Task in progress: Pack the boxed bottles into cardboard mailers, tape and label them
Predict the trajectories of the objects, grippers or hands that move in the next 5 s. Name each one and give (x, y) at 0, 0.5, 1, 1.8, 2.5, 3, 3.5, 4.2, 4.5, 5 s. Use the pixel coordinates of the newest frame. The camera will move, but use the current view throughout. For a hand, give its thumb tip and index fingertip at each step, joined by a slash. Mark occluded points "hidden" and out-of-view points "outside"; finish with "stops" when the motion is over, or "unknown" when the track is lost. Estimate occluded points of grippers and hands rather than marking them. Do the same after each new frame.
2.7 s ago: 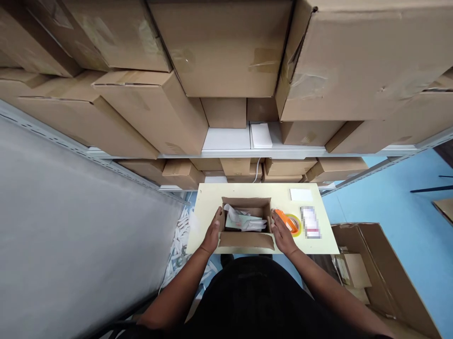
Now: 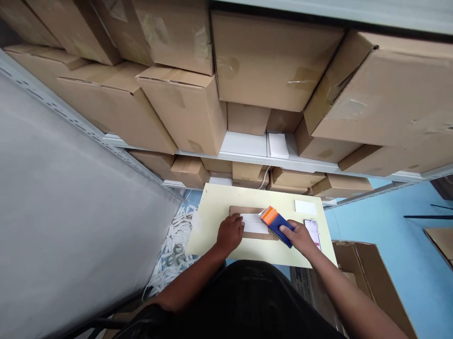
small cardboard mailer box: (253, 223) (250, 227) (250, 226) (253, 225) (254, 224) (254, 224) (253, 223) (252, 225) (252, 223) (249, 231)
orange and blue tape dispenser: (277, 224) (253, 223) (255, 222) (254, 222) (309, 229) (295, 230) (292, 230) (289, 231) stops
left hand: (242, 223)/(245, 219) (241, 217)/(241, 221) (219, 222)/(222, 223) (241, 240)/(236, 217) (241, 237)/(237, 216) (240, 237)/(237, 216) (240, 237)/(237, 217) (233, 239)/(229, 218) (234, 240)/(231, 219) (229, 230)/(228, 219)
right hand: (280, 226)/(284, 233) (254, 224)/(262, 227) (256, 223)/(265, 226) (251, 221)/(260, 220) (304, 224)/(315, 231) (285, 222)/(296, 226) unknown

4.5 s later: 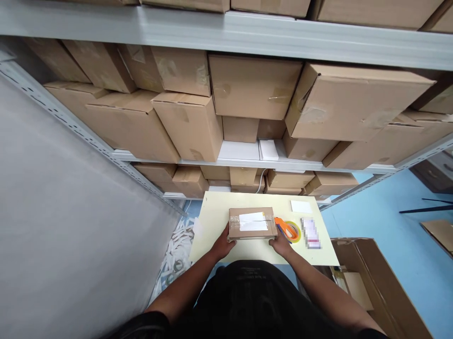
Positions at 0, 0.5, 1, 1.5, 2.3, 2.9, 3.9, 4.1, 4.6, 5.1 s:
small cardboard mailer box: (252, 224) (249, 231) (248, 224) (250, 220) (254, 217) (254, 217) (245, 216) (250, 219) (240, 224) (249, 220)
orange and blue tape dispenser: (287, 230) (287, 230) (287, 230) (285, 225) (293, 235) (294, 234) (276, 257) (276, 257) (274, 254) (276, 220)
left hand: (235, 241)/(232, 221) (230, 231)/(229, 222) (229, 232)/(230, 222) (246, 226)/(249, 228) (285, 215)/(283, 220) (290, 221)/(284, 227) (280, 220)/(279, 219) (278, 210)/(276, 208) (218, 233)/(234, 212) (249, 243)/(239, 220)
right hand: (271, 242)/(269, 226) (266, 225)/(265, 228) (274, 228)/(275, 226) (283, 231)/(286, 234) (293, 235)/(297, 247) (295, 237)/(298, 249) (279, 246)/(271, 255) (278, 246)/(270, 254) (278, 244)/(270, 249) (279, 212)/(273, 217)

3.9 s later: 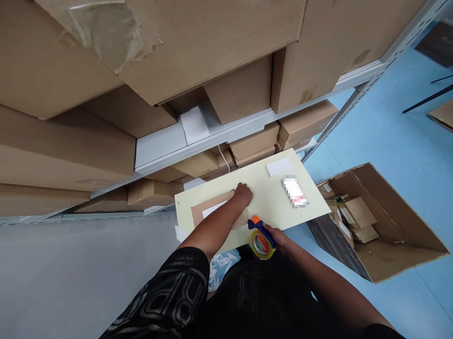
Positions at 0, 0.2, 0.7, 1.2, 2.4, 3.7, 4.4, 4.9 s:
small cardboard mailer box: (214, 213) (217, 216) (218, 218) (224, 212) (229, 204) (232, 204) (231, 200) (224, 205)
orange and blue tape dispenser: (261, 237) (261, 238) (258, 236) (252, 199) (263, 217) (260, 196) (265, 233) (260, 206)
left hand: (257, 197)/(255, 197) (246, 191)/(246, 189) (193, 241)/(203, 212) (228, 238)/(211, 218) (249, 229)/(237, 210) (239, 233)/(236, 210) (247, 224)/(236, 200) (241, 230)/(233, 210)
right hand: (263, 223)/(259, 233) (262, 224)/(258, 233) (261, 222)/(256, 229) (254, 188)/(249, 196) (267, 206)/(258, 212) (262, 185)/(257, 192) (269, 218)/(262, 225) (261, 194)/(255, 202)

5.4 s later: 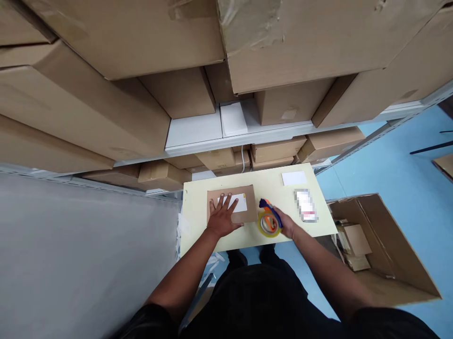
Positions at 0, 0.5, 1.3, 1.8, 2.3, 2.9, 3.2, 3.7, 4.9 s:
small cardboard mailer box: (232, 205) (239, 210) (239, 203) (241, 206) (239, 207) (239, 208) (237, 211) (226, 223) (222, 227)
orange and blue tape dispenser: (270, 209) (269, 207) (269, 251) (276, 232) (282, 216) (282, 214) (282, 211) (254, 177) (190, 126)
left hand: (243, 224)/(238, 199) (243, 242)/(245, 213) (256, 226)/(249, 201) (256, 227)/(249, 203) (254, 228)/(249, 203) (255, 229)/(249, 203) (256, 231)/(249, 204) (241, 230)/(240, 214) (204, 248)/(209, 241)

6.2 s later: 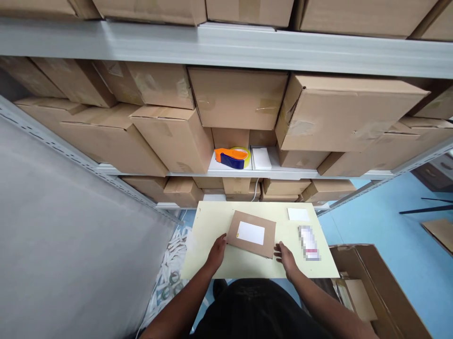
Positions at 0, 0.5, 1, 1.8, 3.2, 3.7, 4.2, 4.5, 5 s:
small cardboard mailer box: (251, 234) (253, 235) (251, 223) stops
white adhesive label: (298, 214) (298, 214) (298, 214) (298, 214) (302, 206) (311, 208) (313, 209) (313, 208) (346, 224)
left hand: (224, 238)/(229, 236) (230, 246)/(230, 237) (232, 231)/(230, 223) (287, 227)/(287, 226) (294, 211)/(292, 212) (308, 204)/(306, 197) (306, 215)/(306, 207) stops
right hand: (279, 241)/(273, 247) (286, 237)/(275, 239) (277, 225)/(273, 229) (290, 247)/(287, 252) (317, 233)/(312, 236) (311, 215)/(312, 208) (318, 206)/(316, 211) (320, 207)/(320, 212) (352, 225)/(352, 233)

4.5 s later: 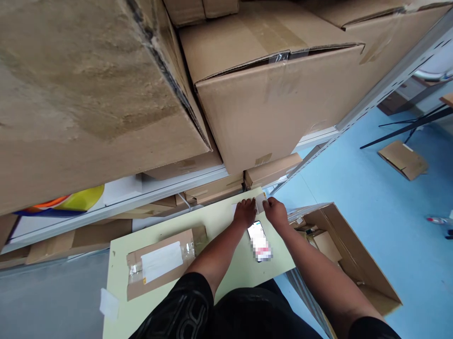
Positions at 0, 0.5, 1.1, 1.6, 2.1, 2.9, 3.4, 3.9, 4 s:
white adhesive label: (260, 202) (294, 217) (222, 256) outside outside outside outside outside outside
left hand: (255, 209)/(255, 199) (256, 211)/(255, 201) (184, 252)/(200, 256) outside outside outside outside outside outside
right hand: (265, 202)/(266, 207) (300, 218)/(302, 226) (249, 262)/(239, 261) (141, 327)/(151, 302) outside outside outside outside outside

